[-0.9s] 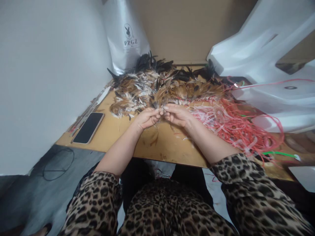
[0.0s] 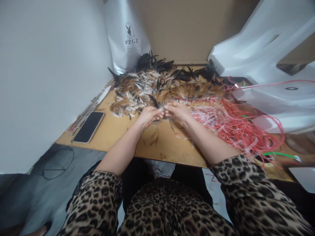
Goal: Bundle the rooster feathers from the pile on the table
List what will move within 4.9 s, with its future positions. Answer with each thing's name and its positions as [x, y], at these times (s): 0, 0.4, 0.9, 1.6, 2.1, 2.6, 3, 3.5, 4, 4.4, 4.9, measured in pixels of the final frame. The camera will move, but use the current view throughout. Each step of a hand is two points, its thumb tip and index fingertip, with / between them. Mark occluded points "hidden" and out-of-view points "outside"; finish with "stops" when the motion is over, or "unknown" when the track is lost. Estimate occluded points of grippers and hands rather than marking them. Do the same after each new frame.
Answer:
bunch of brown and black rooster feathers: [159, 104] [158, 104] [160, 103] [161, 103] [164, 106] [166, 102] [165, 103] [160, 102] [160, 99] [158, 98] [156, 97]
left hand: [164, 110]/[164, 113] [164, 110]/[165, 112] [165, 111]/[164, 114] [166, 114]/[166, 116] [168, 117]/[167, 120] [167, 113]/[167, 116] [167, 114]/[166, 117] [164, 110]/[166, 110] [162, 108]/[163, 110] [161, 107]/[163, 109] [160, 106]/[161, 108]
right hand: [164, 107]/[166, 107] [163, 107]/[164, 107] [163, 107]/[164, 107] [164, 110]/[167, 114] [162, 114]/[168, 117] [163, 108]/[169, 113] [164, 109]/[167, 112] [163, 113]/[163, 109] [169, 111]/[169, 109] [187, 114]/[185, 115] [179, 108]/[180, 109]

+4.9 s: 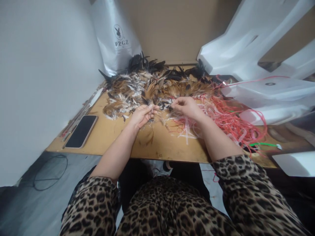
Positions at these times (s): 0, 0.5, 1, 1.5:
bunch of brown and black rooster feathers: [149, 97] [149, 96] [157, 101] [157, 102]
thin pale plastic tie strip: [172, 105] [168, 108] [164, 112] [163, 111]
left hand: [153, 106]/[154, 108] [153, 107]/[153, 111] [158, 111]/[160, 114] [160, 111]/[160, 115]
right hand: [172, 107]/[172, 108] [169, 109]/[171, 110] [168, 112]/[167, 113] [168, 110]/[167, 111]

